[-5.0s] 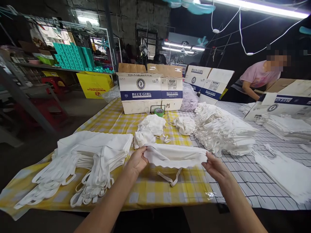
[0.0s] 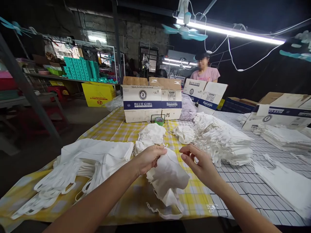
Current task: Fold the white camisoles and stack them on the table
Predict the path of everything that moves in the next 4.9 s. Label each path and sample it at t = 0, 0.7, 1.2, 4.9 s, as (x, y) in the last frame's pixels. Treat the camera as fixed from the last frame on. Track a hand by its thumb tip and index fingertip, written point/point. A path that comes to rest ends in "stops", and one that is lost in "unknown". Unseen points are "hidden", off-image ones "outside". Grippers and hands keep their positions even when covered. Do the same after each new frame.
white camisole: (168, 176) (154, 196) (165, 147) outside
left hand: (170, 151)/(169, 156) (151, 212)/(149, 199) (147, 155)/(149, 154) unknown
right hand: (184, 154)/(182, 154) (158, 186)/(155, 167) (177, 145)/(176, 145) outside/(156, 230)

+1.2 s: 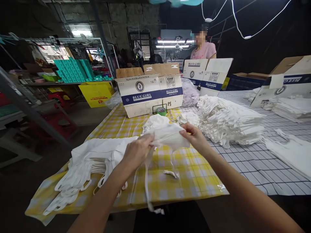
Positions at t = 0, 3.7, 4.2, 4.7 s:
white camisole: (168, 137) outside outside (183, 211)
right hand: (181, 134)/(180, 134) (173, 232)/(171, 210) outside (257, 201)/(226, 188)

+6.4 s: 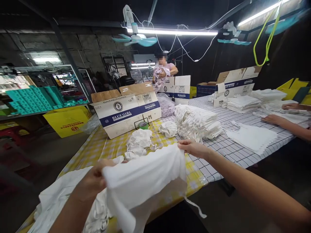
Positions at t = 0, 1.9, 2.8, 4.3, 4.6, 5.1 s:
white camisole: (146, 181) (160, 162) (159, 186) (165, 182) (165, 179) (164, 170)
left hand: (119, 173)/(121, 174) (124, 171)/(117, 179) (146, 173)/(151, 176) (121, 177)/(117, 184) (140, 174)/(137, 175) (138, 166)/(140, 160)
right hand: (178, 147)/(181, 150) (189, 134)/(190, 136) (156, 161)/(155, 160) (197, 147)/(200, 149) (180, 156)/(183, 160) (178, 149)/(174, 147)

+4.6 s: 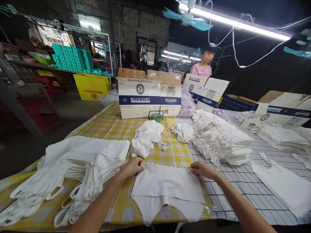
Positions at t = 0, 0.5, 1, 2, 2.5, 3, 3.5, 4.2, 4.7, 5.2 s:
white camisole: (168, 188) (168, 175) (171, 175) (166, 175) (167, 175) (169, 174) (170, 176) (165, 175) (162, 172) (162, 173)
left hand: (142, 168)/(140, 167) (142, 158)/(146, 152) (154, 174)/(156, 162) (204, 193)/(199, 173) (205, 194)/(199, 173) (204, 190)/(200, 173) (215, 200)/(213, 208) (190, 187)/(190, 192) (183, 176)/(183, 179) (184, 174)/(184, 176)
right hand: (192, 169)/(195, 175) (190, 158)/(186, 154) (197, 173)/(194, 164) outside outside (275, 220)/outside (218, 204)/(217, 211) (198, 187)/(196, 191) (191, 175)/(190, 178) (189, 175)/(187, 177)

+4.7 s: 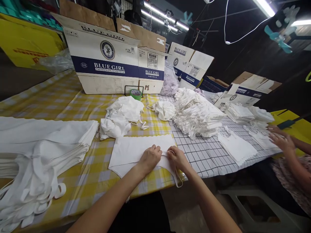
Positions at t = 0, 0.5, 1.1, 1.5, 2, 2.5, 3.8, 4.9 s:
white camisole: (138, 154) (138, 154) (138, 154) (139, 154) (142, 153) (149, 155) (149, 160) (145, 159)
left hand: (161, 155)/(161, 157) (162, 153)/(162, 154) (161, 153)/(162, 155) (160, 154)/(161, 156) (163, 157)/(163, 155) (151, 157)/(155, 149) (133, 176)/(135, 161) (142, 190)/(140, 198)
right hand: (169, 152)/(168, 155) (167, 152)/(165, 155) (166, 152)/(163, 155) (163, 152)/(162, 155) (188, 175)/(184, 170) (175, 206)/(172, 201) outside (147, 199)/(148, 193)

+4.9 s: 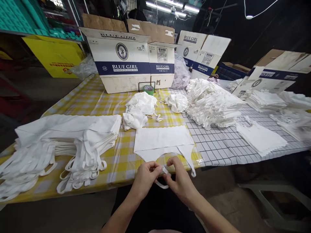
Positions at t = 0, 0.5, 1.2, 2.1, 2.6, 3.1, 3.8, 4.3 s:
left hand: (163, 166)/(162, 172) (156, 156)/(157, 161) (154, 144)/(156, 144) (155, 143)/(155, 145) (148, 146)/(153, 143) (134, 135)/(134, 134) (139, 136)/(137, 135) (142, 133)/(137, 136)
right hand: (168, 173)/(168, 169) (163, 157)/(160, 160) (161, 144)/(158, 146) (157, 142)/(156, 144) (165, 191)/(164, 177) (178, 178)/(175, 169) (184, 128)/(185, 128) (182, 129)/(184, 131)

